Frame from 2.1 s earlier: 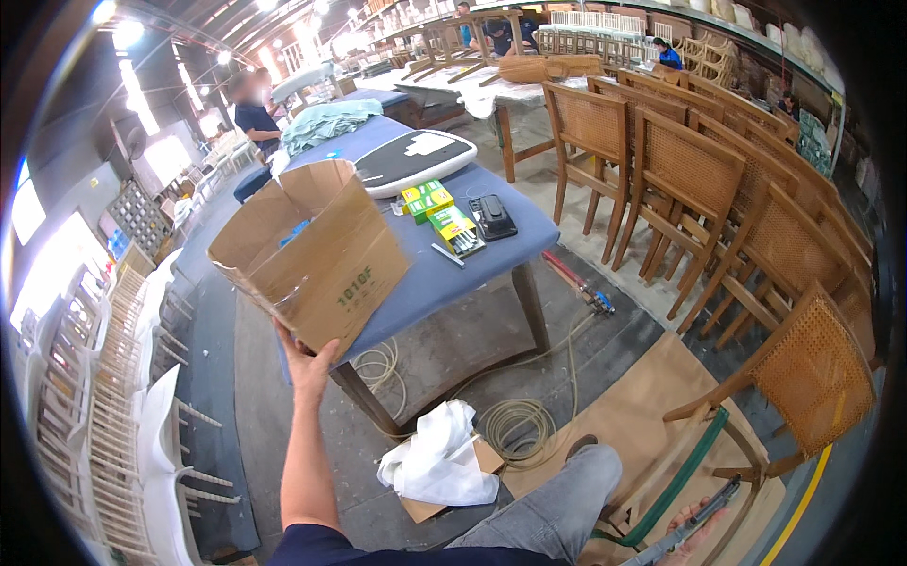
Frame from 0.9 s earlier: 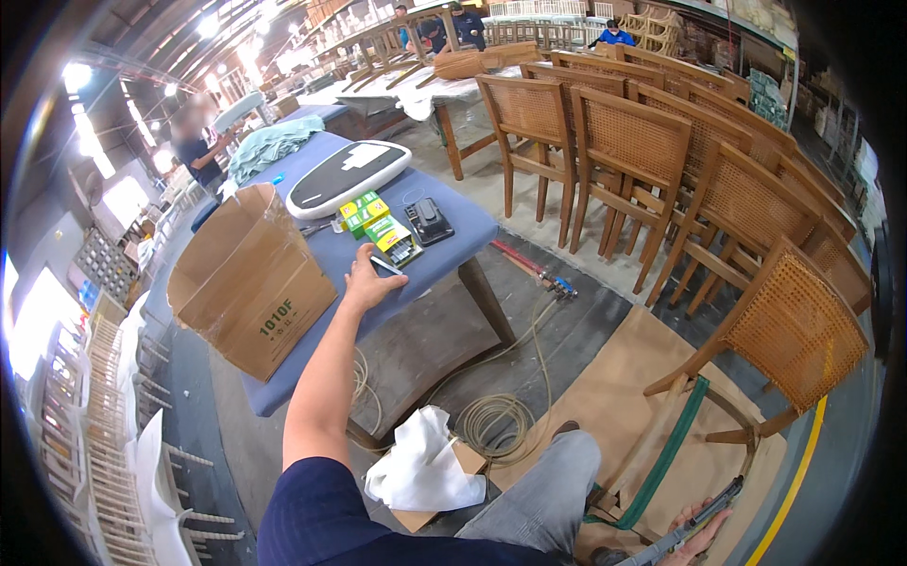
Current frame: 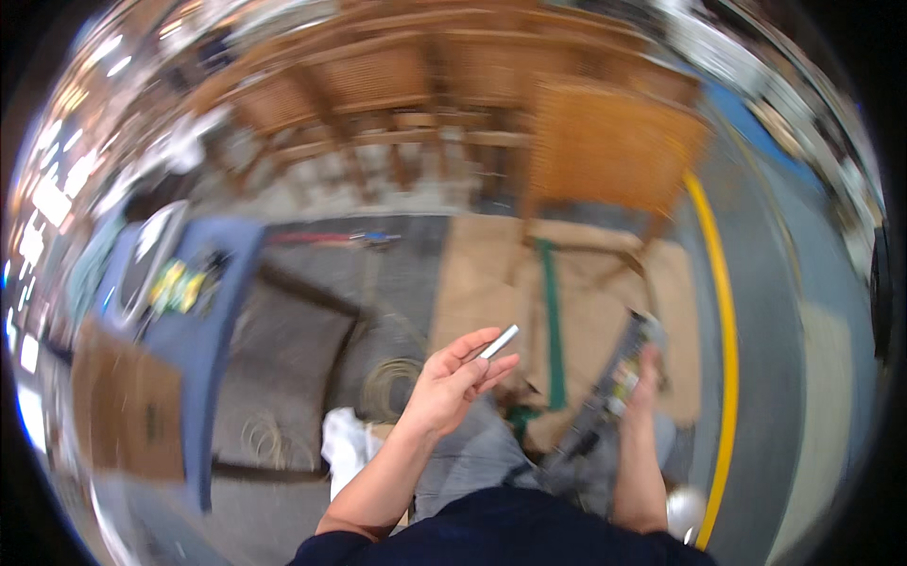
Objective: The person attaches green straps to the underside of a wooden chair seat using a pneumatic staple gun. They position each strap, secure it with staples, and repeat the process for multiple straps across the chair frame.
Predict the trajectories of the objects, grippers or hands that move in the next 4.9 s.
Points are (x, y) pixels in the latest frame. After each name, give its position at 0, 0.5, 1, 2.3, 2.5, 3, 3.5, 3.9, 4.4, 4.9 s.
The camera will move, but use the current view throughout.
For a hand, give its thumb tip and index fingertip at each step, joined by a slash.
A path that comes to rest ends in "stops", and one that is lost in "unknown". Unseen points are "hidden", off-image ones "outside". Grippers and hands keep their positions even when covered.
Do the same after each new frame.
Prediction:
pneumatic staple gun: (612, 382) (647, 418) (617, 400) (601, 396) (585, 404) (587, 376) (615, 404) (621, 403) (626, 409) (640, 422)
silver strip of staples: (497, 342) (372, 264) hidden hidden hidden (521, 390) (605, 405) (631, 403) (627, 385) hidden
left hand: (485, 359)/(491, 330) (354, 297)/(359, 288) (176, 335)/(178, 323) (181, 368)/(170, 344) (168, 369)/(153, 338) (497, 444)/(515, 353) (579, 445)/(610, 377) (604, 437)/(634, 381) (596, 470)/(591, 427) (631, 453)/(626, 428)
right hand: (652, 346)/(628, 352) (690, 381)/(670, 367) (662, 354)/(638, 353) (641, 343)/(622, 348) (631, 352)/(609, 354) (621, 345)/(590, 357) (651, 381)/(614, 382) (652, 381)/(617, 382) (658, 383)/(625, 390) (661, 413)/(633, 408)

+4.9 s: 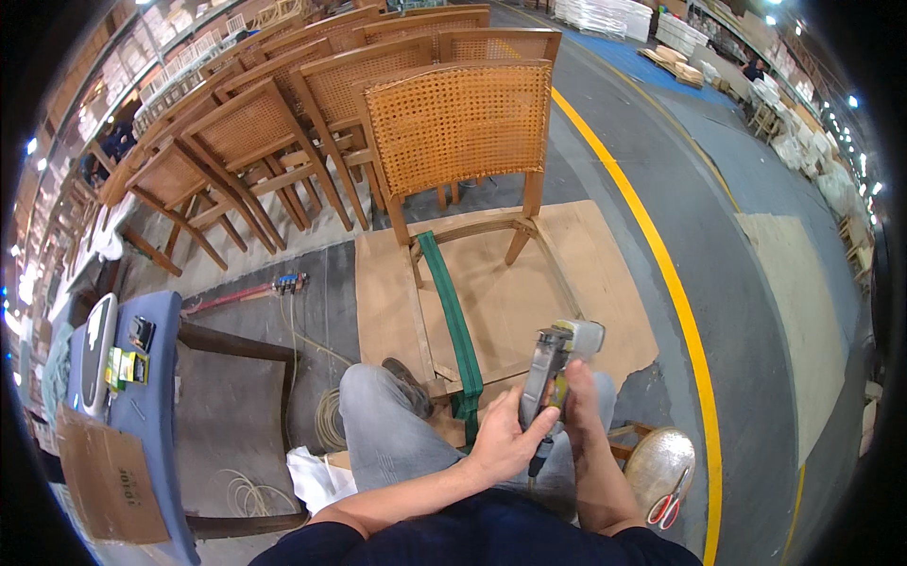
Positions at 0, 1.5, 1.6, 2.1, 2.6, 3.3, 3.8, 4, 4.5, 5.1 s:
pneumatic staple gun: (550, 375) (658, 469) (662, 458) stops
wooden cane-back chair frame: (471, 219) (471, 219) (471, 219) (471, 219) (471, 219) (471, 219) (471, 219) (471, 219) (468, 219) (471, 248)
green webbing strap: (453, 314) (451, 302) (445, 307) (440, 301) (451, 290) (443, 292) (448, 319) (440, 315) (432, 315) (444, 307)
left hand: (551, 410)/(541, 385) (477, 368)/(477, 377) (480, 384)/(478, 391) (466, 401)/(459, 408) (466, 356)/(480, 373) (462, 363)/(474, 381) (415, 378)/(418, 377) (417, 359)/(421, 362) (446, 363)/(448, 368) (445, 356)/(447, 362)
right hand: (576, 360)/(549, 363) (682, 435)/(692, 433) (653, 400)/(658, 391) (461, 402)/(478, 404) (470, 405)/(482, 410) (473, 366)/(464, 379) (467, 377)/(459, 386) (466, 383)/(460, 392) (455, 353)/(452, 362) (457, 341)/(453, 352)

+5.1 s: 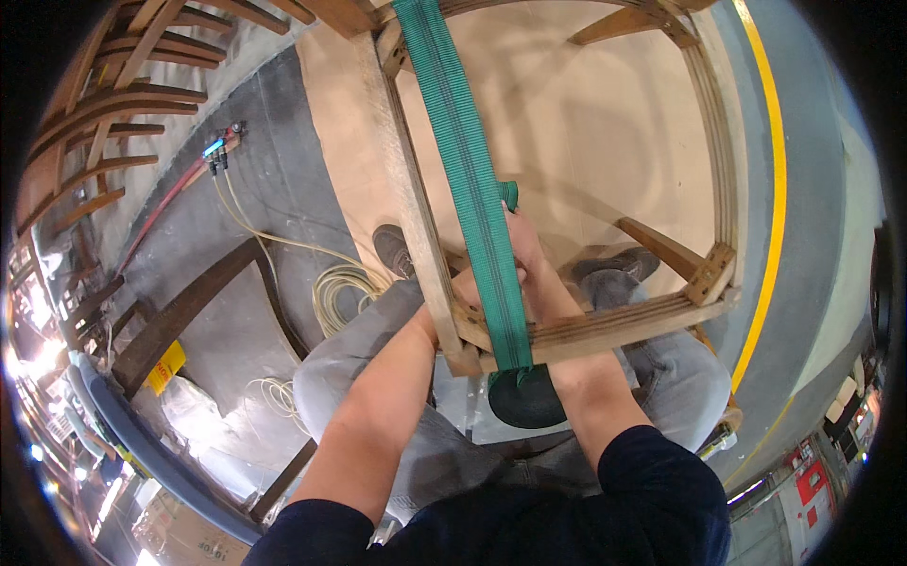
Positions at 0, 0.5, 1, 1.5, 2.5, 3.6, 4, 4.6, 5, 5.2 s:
pneumatic staple gun: (713, 447) (713, 447) (709, 450) (631, 436) (602, 397) (651, 461) (612, 397) (598, 392) (593, 413) (698, 475)
wooden cane-back chair frame: (539, 71) (628, 48) (612, 30) (568, 17) (570, 11) (650, 41) (592, 19) (555, 15) (572, 1) (613, 94)
green webbing strap: (469, 170) (445, 175) (491, 154) (533, 146) (551, 142) (532, 239) (506, 212) (500, 199) (500, 192) (523, 229)
left hand: (477, 239)/(480, 246) (486, 231)/(485, 237) (527, 246)/(521, 248) (552, 242)/(543, 238) (565, 233)/(549, 243) (563, 360)/(564, 344) (543, 264)/(557, 272) (542, 261)/(561, 272) (547, 261)/(560, 265) (575, 311)/(575, 278)
right hand: (493, 202)/(488, 220) (704, 430)/(706, 418) (712, 448)/(725, 437) (615, 432)/(628, 411) (571, 388)/(590, 372) (633, 449)/(637, 433) (586, 379)/(596, 376) (571, 374)/(583, 361) (574, 391)/(585, 379) (687, 449)/(692, 432)

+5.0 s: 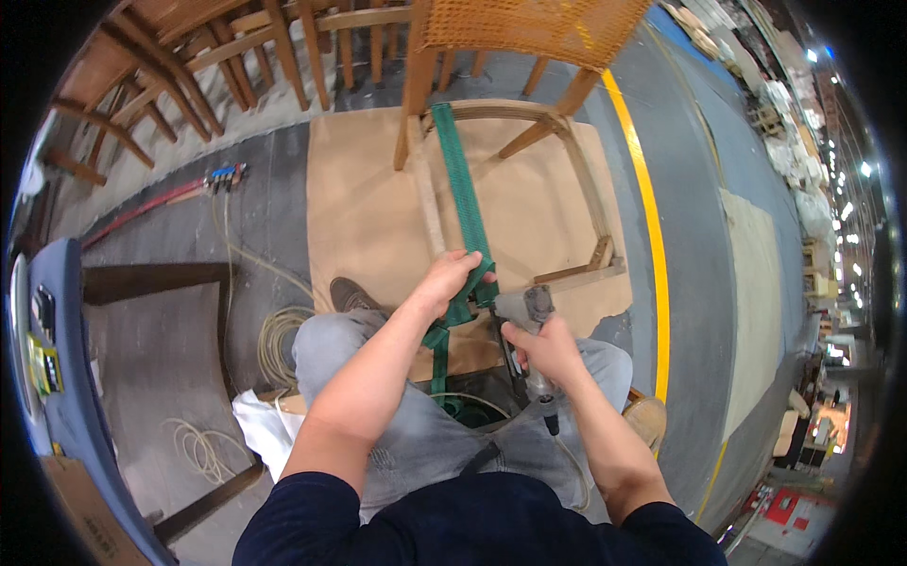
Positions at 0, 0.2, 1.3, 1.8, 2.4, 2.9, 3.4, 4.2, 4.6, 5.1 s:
pneumatic staple gun: (527, 331) (621, 348) (663, 436) stops
wooden cane-back chair frame: (503, 113) (513, 146) (513, 146) (513, 146) (513, 146) (513, 146) (513, 146) (456, 156) stops
green webbing strap: (463, 192) (456, 205) (401, 216) (430, 246) (427, 250) (389, 252) stops
green webbing strap: hidden hidden hidden hidden hidden (513, 342) (479, 341) (489, 360) (546, 301) (549, 353)
red-handled scissors: hidden hidden (644, 462) (684, 462) (489, 376) (672, 375) (641, 460) (648, 459) stops
left hand: (480, 253)/(487, 262) (500, 283)/(496, 278) (457, 338)/(454, 327) (416, 335)/(425, 357) (433, 358)/(441, 376) (508, 368)/(513, 363) (480, 368)/(466, 359) (497, 356)/(499, 352) (573, 263)/(576, 260) (546, 324)/(546, 323)
right hand: (509, 327)/(515, 327) (606, 340)/(606, 341) (631, 460)/(643, 457) (655, 460)/(680, 445) (480, 377)/(477, 347) (621, 369)/(644, 358) (637, 445)/(648, 440) (544, 299)/(554, 285) (534, 378)/(523, 372) (564, 334)/(561, 331)

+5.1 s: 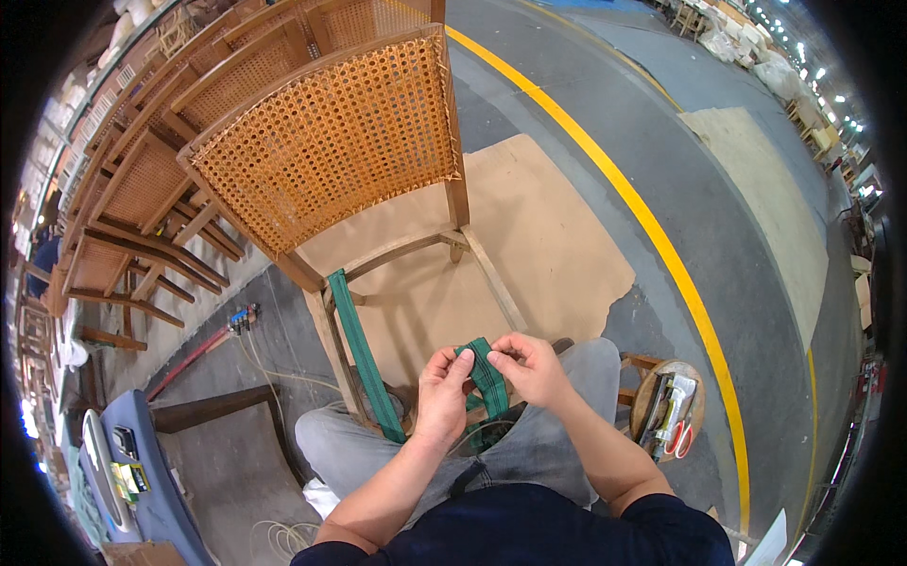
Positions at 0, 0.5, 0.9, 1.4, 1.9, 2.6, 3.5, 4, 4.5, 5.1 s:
pneumatic staple gun: (667, 408) (667, 408) (667, 408) (670, 414) (688, 366) (452, 231) (451, 243) stops
green webbing strap: (485, 375) (490, 382) (496, 369) (463, 349) (465, 326) (468, 318) stops
left hand: (468, 352)/(471, 351) (480, 367)/(475, 359) (474, 334)/(471, 329) (430, 271)/(427, 272) (433, 235)/(428, 237) (445, 238)/(442, 239) (448, 242)/(441, 242) (451, 260)/(445, 237) stops
right hand: (493, 354)/(492, 352) (498, 362)/(497, 353) (586, 350)/(590, 340) (669, 417)/(675, 416) (679, 371)/(692, 351) (455, 234)/(461, 238) stops

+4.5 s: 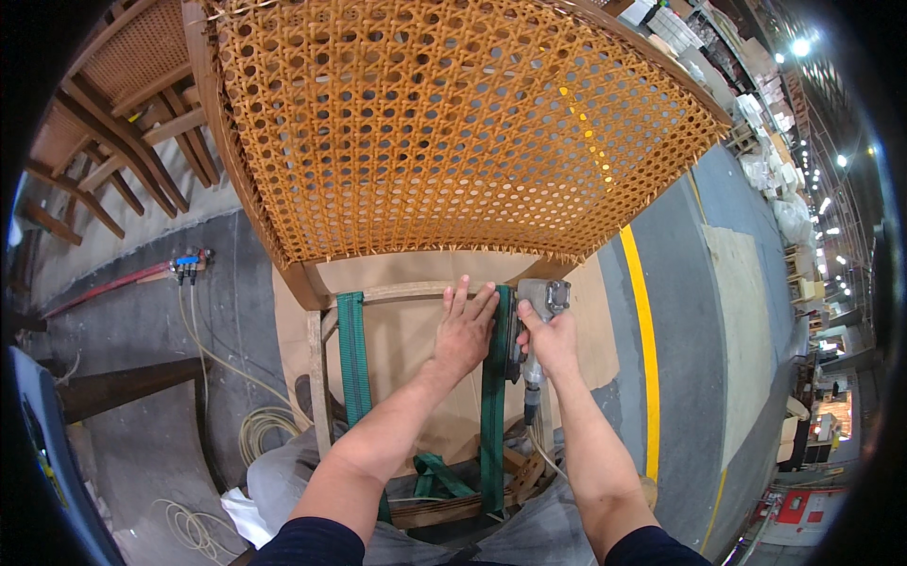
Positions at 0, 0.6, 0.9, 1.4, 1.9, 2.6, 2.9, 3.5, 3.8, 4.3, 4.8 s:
pneumatic staple gun: (533, 323) (527, 327) (520, 323) (517, 323) (520, 324) (718, 447) (660, 515) (626, 508) (639, 518) stops
green webbing strap: (493, 396) (493, 398) (491, 398) (491, 398) (490, 397) (486, 394) (466, 389) (469, 360) (506, 374) (480, 340) (485, 340)
left hand: (491, 323)/(496, 293) (488, 322)/(497, 294) (482, 321)/(493, 293) (488, 335)/(483, 333) (491, 335)/(484, 335) (491, 462)/(495, 466) (467, 481)/(472, 488) (473, 433)/(484, 436) (509, 462)/(518, 470) (513, 449)/(487, 431) (511, 444)/(475, 437)
right hand: (520, 301)/(518, 307) (512, 303)/(512, 311) (507, 300)/(508, 310) (502, 299)/(504, 313) (508, 301)/(511, 316) (707, 418)/(699, 423) (673, 497)/(662, 497) (637, 493)/(643, 492) (542, 451)/(539, 451) (476, 447)/(485, 442) (511, 421)/(475, 438)

